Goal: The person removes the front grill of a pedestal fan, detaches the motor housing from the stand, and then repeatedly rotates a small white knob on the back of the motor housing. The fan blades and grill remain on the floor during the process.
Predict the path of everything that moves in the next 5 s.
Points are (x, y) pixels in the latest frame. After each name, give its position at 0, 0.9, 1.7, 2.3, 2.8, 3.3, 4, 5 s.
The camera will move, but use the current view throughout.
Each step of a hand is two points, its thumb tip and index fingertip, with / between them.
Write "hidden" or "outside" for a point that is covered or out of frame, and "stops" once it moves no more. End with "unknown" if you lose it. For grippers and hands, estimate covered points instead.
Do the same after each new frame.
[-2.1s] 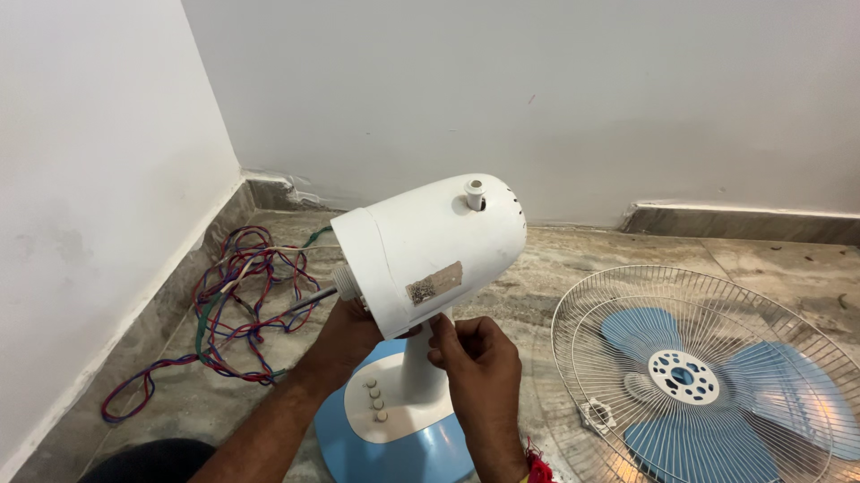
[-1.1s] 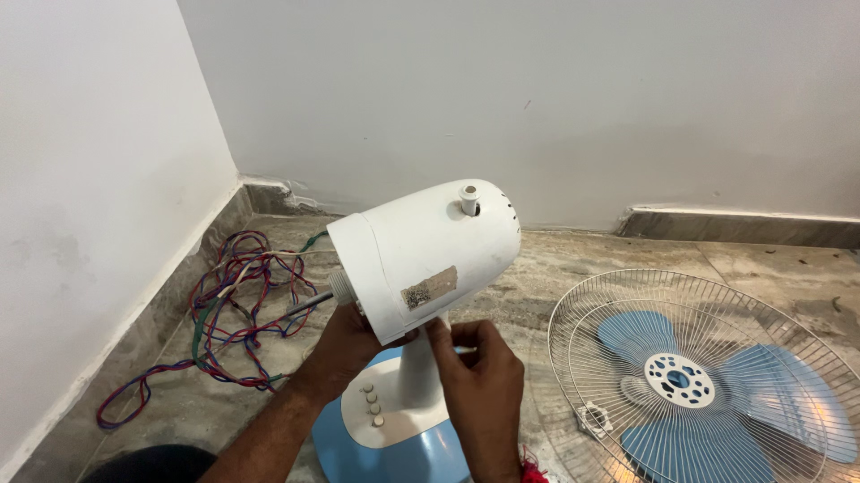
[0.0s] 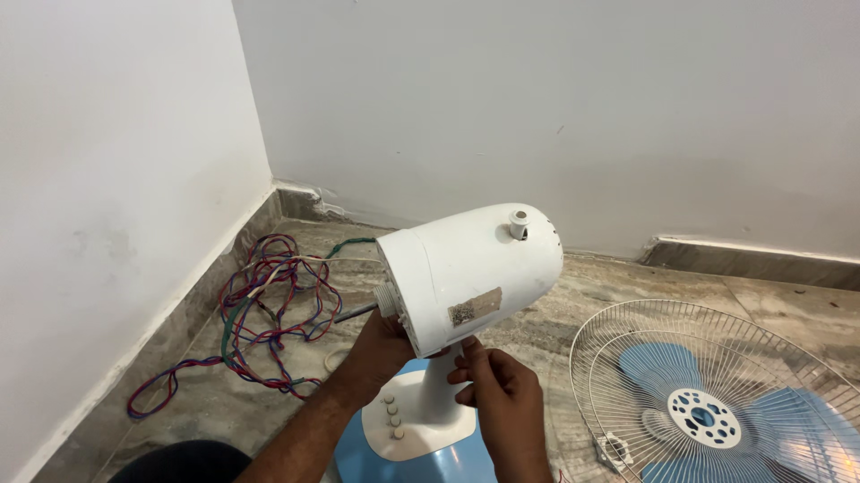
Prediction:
right hand: (471, 339)/(457, 367) (466, 343)/(472, 373) (455, 359)/(485, 363) (463, 340)/(465, 377) (454, 352)/(479, 359) (463, 363)/(481, 348) (453, 351)/(480, 366) (456, 357)/(483, 353)

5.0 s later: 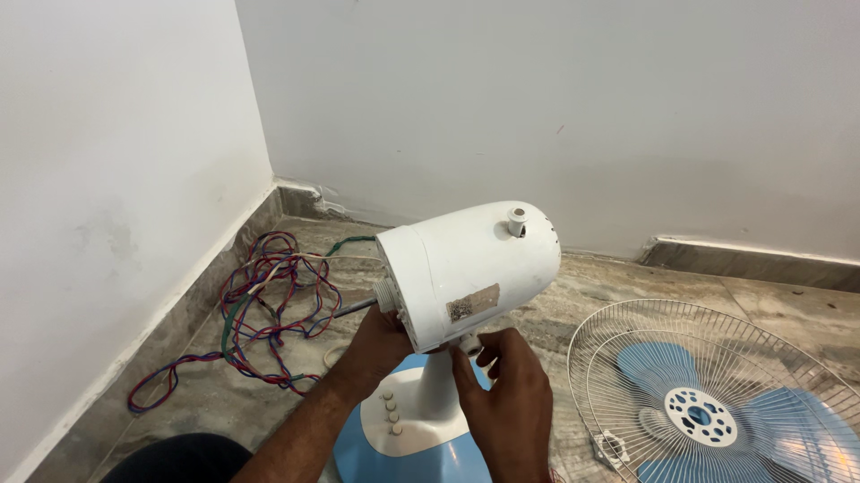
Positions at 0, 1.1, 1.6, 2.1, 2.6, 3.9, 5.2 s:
right hand: (454, 354)/(481, 350) (451, 354)/(480, 347) (454, 341)/(476, 354) (466, 336)/(451, 363) (453, 351)/(479, 358) (484, 331)/(453, 360) (470, 328)/(450, 365)

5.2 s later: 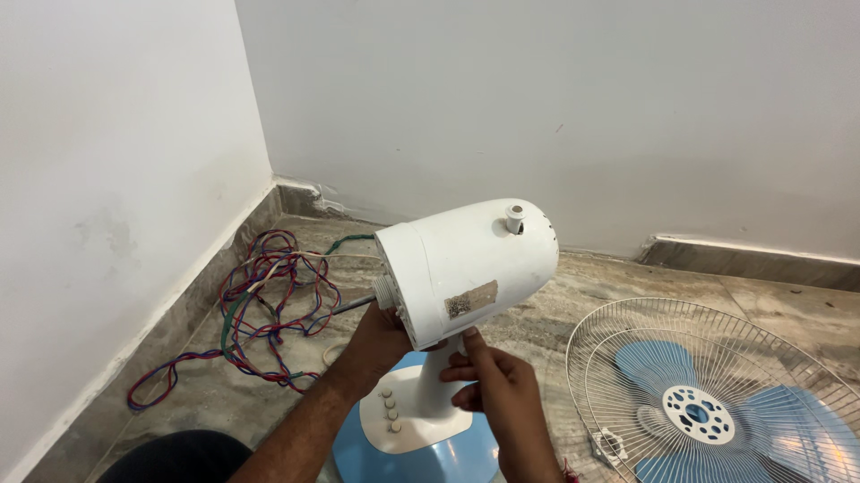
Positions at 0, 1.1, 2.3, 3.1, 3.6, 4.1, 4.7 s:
right hand: (472, 329)/(451, 366) (457, 350)/(482, 343) (463, 332)/(463, 358) (454, 352)/(483, 346) (463, 332)/(460, 358) (483, 331)/(449, 365) (455, 353)/(481, 345)

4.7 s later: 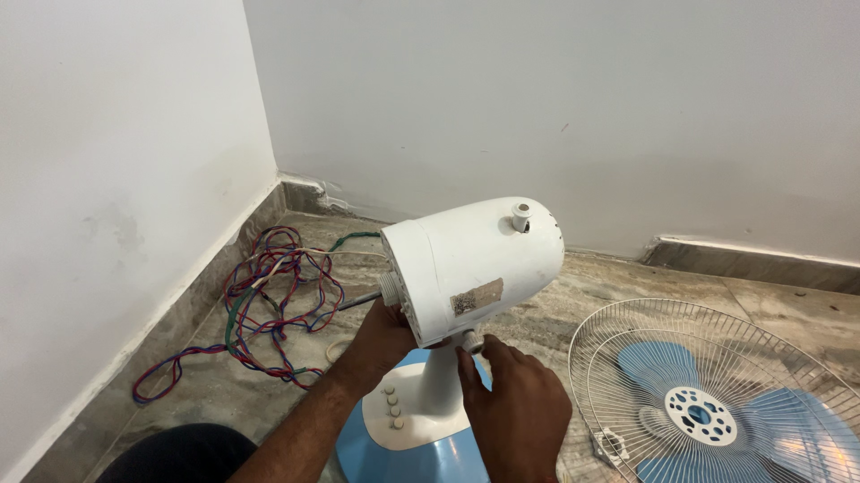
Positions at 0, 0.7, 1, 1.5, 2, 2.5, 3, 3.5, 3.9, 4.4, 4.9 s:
right hand: (459, 352)/(485, 344) (485, 332)/(456, 360) (463, 340)/(463, 363) (461, 346)/(487, 341) (483, 332)/(449, 359) (464, 343)/(459, 361) (454, 350)/(481, 340) (488, 330)/(456, 367) (485, 334)/(458, 364) (471, 338)/(459, 360) (456, 341)/(472, 365)

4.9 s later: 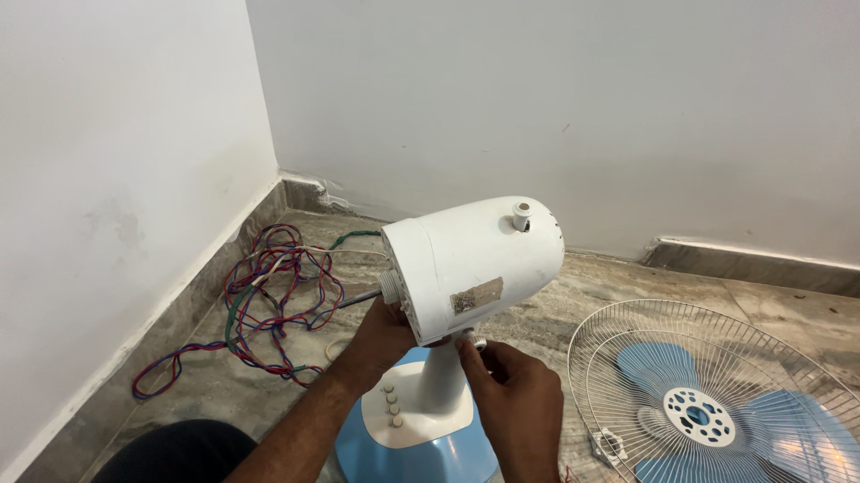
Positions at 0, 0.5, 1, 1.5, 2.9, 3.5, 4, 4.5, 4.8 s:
right hand: (457, 339)/(473, 363) (463, 353)/(484, 343) (461, 352)/(486, 331) (492, 330)/(467, 362) (474, 337)/(465, 359) (459, 344)/(481, 354) (459, 352)/(485, 349) (461, 358)/(488, 347) (466, 360)/(486, 349)

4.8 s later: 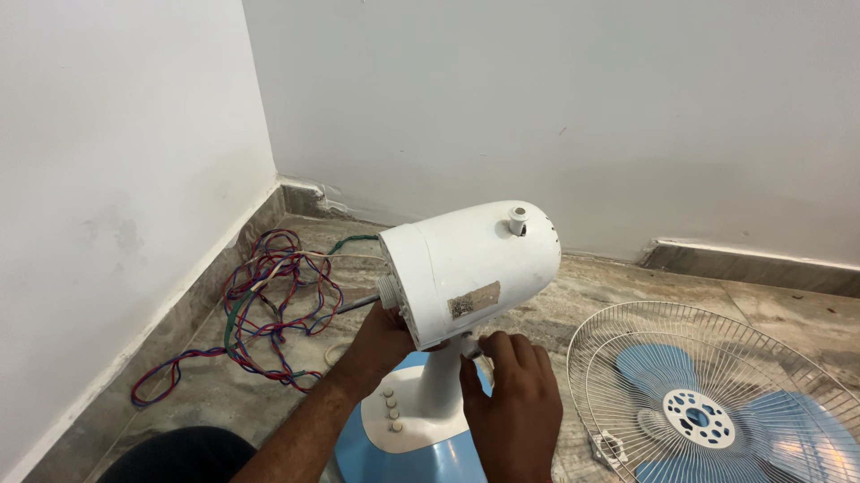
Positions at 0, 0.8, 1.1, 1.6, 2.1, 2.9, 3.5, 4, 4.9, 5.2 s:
right hand: (465, 363)/(485, 352) (460, 339)/(472, 354) (483, 339)/(457, 373) (478, 340)/(455, 367) (457, 350)/(467, 364) (471, 332)/(463, 361) (487, 343)/(458, 367) (479, 338)/(460, 367) (454, 356)/(484, 353) (456, 358)/(484, 350)

